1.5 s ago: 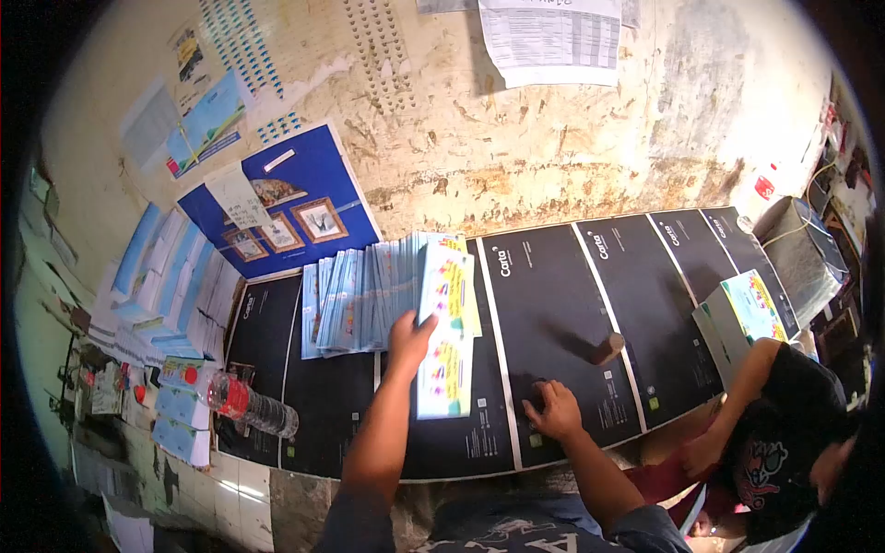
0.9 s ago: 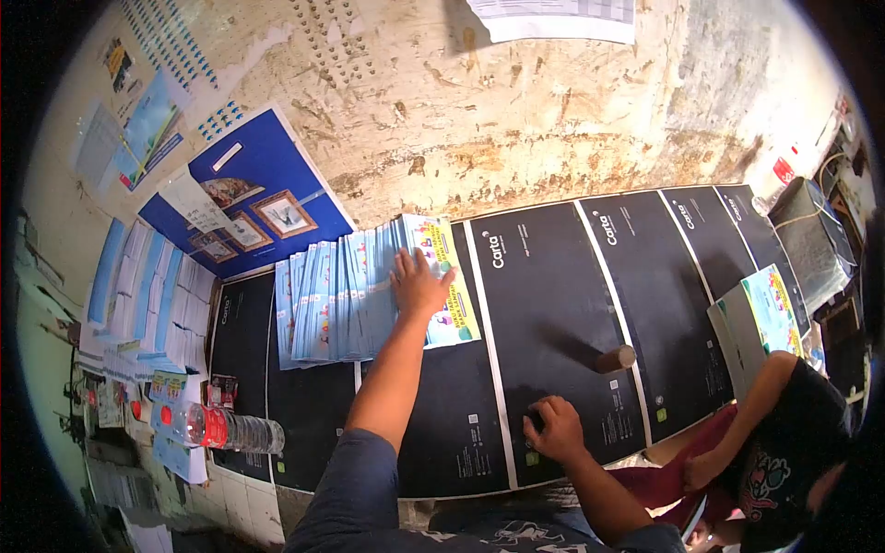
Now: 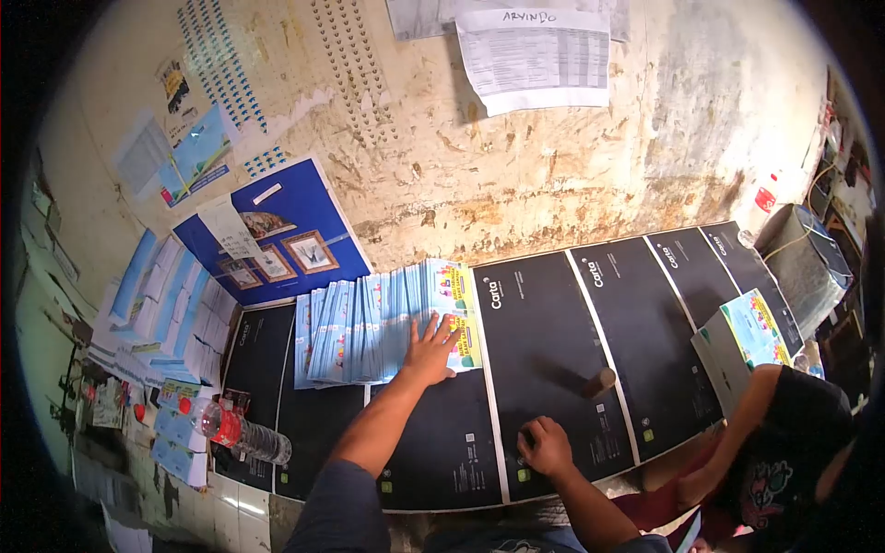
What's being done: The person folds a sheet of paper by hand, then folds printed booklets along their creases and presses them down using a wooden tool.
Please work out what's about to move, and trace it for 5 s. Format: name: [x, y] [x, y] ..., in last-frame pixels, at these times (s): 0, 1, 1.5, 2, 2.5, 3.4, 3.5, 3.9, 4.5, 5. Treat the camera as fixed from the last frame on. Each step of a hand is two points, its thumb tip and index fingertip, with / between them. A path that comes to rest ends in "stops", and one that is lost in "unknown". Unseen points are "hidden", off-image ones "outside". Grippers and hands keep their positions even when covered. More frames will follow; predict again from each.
left hand: [451, 378]/[460, 330] [444, 386]/[424, 355] [372, 467]/[335, 451] [441, 387]/[428, 336] [428, 376]/[416, 327] [410, 445]/[377, 419] stops
right hand: [521, 438]/[526, 429] [516, 442]/[520, 421] [524, 438]/[528, 429] [517, 444]/[524, 431] [517, 443]/[524, 430] [519, 450]/[525, 434] [517, 455]/[523, 437] [514, 471]/[520, 452] [527, 409]/[552, 384] [495, 452]/[515, 433]

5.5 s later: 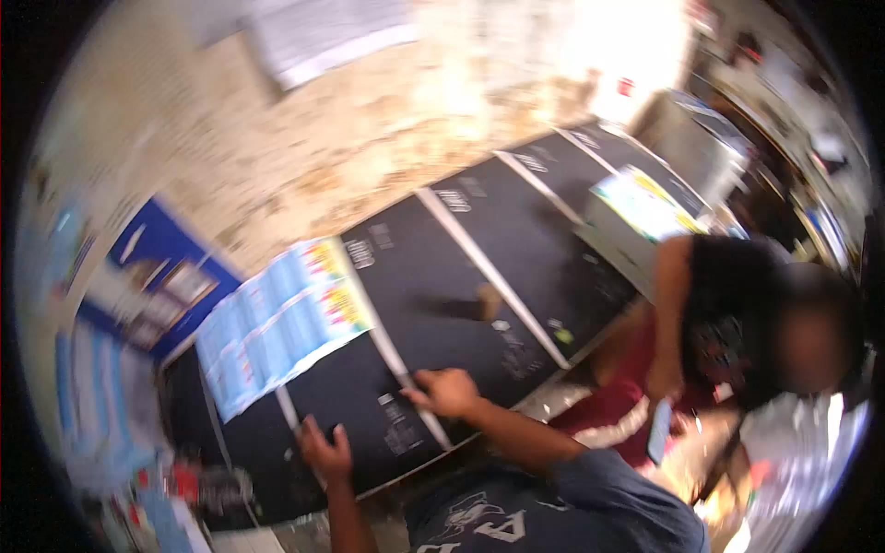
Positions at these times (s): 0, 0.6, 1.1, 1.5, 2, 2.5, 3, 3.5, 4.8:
left hand: [337, 430]/[308, 417] [353, 467]/[325, 458] [354, 465]/[329, 454] [351, 463]/[326, 453] outside/[432, 539] unknown
right hand: [406, 394]/[422, 380] [415, 390]/[420, 383] [435, 407]/[439, 394] stops

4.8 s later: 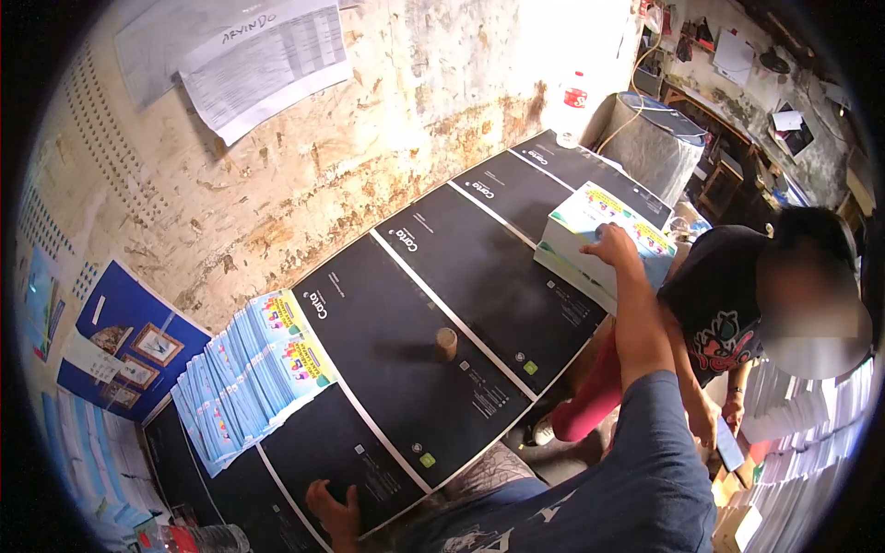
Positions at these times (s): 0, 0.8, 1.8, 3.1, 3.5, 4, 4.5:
bundle of printed booklet sheets: [615, 225] [610, 221] [615, 223] [451, 509] [372, 490] [366, 474] [368, 477]
left hand: [354, 488]/[325, 484] [348, 484]/[326, 483] [348, 485]/[328, 483] [377, 519]/[345, 484] [331, 513]/[321, 497] [334, 505]/[316, 489] [337, 509]/[329, 494]
right hand: [584, 249]/[600, 233] [589, 247]/[601, 235] [591, 246]/[603, 235] [455, 468]/[420, 452] [363, 502]/[340, 485] [436, 440]/[435, 415] [442, 436]/[432, 423]

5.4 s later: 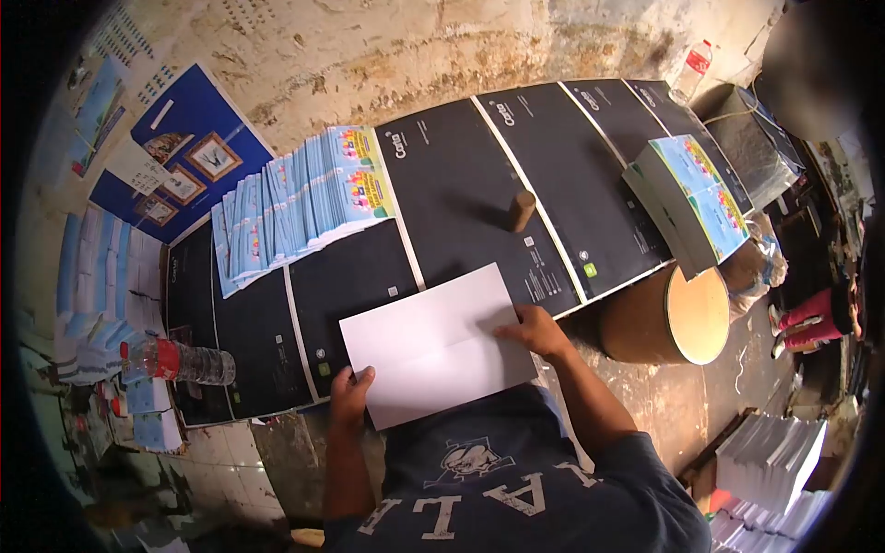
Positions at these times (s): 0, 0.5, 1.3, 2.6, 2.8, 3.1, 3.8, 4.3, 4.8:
left hand: [370, 368]/[371, 364] [373, 368]/[372, 364] [361, 399]/[362, 374] [375, 394]/[358, 379] stops
right hand: [499, 330]/[505, 318] [533, 347]/[517, 317] [523, 336]/[508, 323] [517, 351]/[516, 320] [521, 352]/[522, 316] stops

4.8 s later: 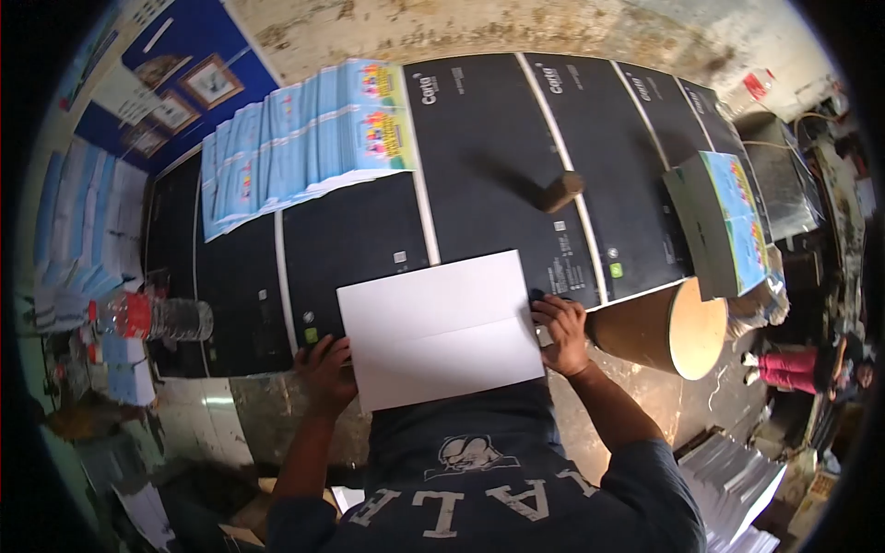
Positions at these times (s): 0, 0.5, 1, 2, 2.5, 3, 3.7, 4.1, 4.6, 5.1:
bundle of printed booklet sheets: [440, 332] [445, 326] [432, 294] [450, 277] [457, 280] [466, 279] [425, 283] [419, 285] [429, 284] [438, 287]
left hand: [366, 367]/[348, 353] [356, 356]/[344, 353] [358, 337]/[337, 340] [399, 301]/[451, 296] [410, 307]/[451, 296] [404, 305]/[424, 294] [406, 308]/[413, 279] [409, 281]/[400, 259] [426, 293]/[425, 267] [433, 297]/[424, 267]
right hand: [537, 343]/[534, 314] [535, 331]/[536, 307] [508, 289]/[536, 288] [506, 279]/[535, 292] [507, 282]/[533, 291] [430, 276]/[455, 235] [416, 290]/[419, 252] [422, 291]/[422, 258] [431, 287]/[436, 244] [558, 172]/[560, 174]

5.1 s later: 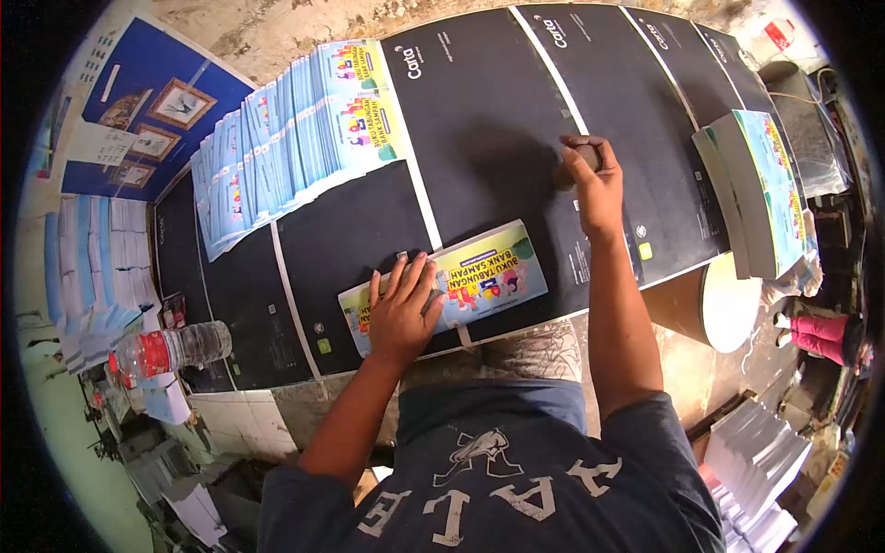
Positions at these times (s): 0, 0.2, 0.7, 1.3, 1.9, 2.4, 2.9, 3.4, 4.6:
bundle of printed booklet sheets: [445, 288] [443, 287] [444, 290] [438, 287] [427, 296] [429, 296] [439, 289] [456, 282] [460, 280]
cylindrical wooden tool: [578, 163] [538, 253] [503, 319] [478, 329] [419, 365] [366, 381] [388, 371] [433, 355] [541, 318]
left hand: [440, 300]/[429, 267] [440, 297]/[429, 264] [447, 304]/[449, 275] [436, 306]/[438, 276] [409, 303]/[432, 284] [412, 305]/[429, 282] [414, 304]/[429, 283] [420, 287]/[447, 282] [422, 301]/[462, 283]
right hand: [570, 147]/[573, 147] [549, 238]/[535, 252] [496, 320]/[498, 328] [453, 345]/[472, 353] [379, 378]/[393, 377] [346, 402]/[357, 395] [361, 392]/[380, 384] [416, 364]/[436, 358] [533, 320]/[543, 305]

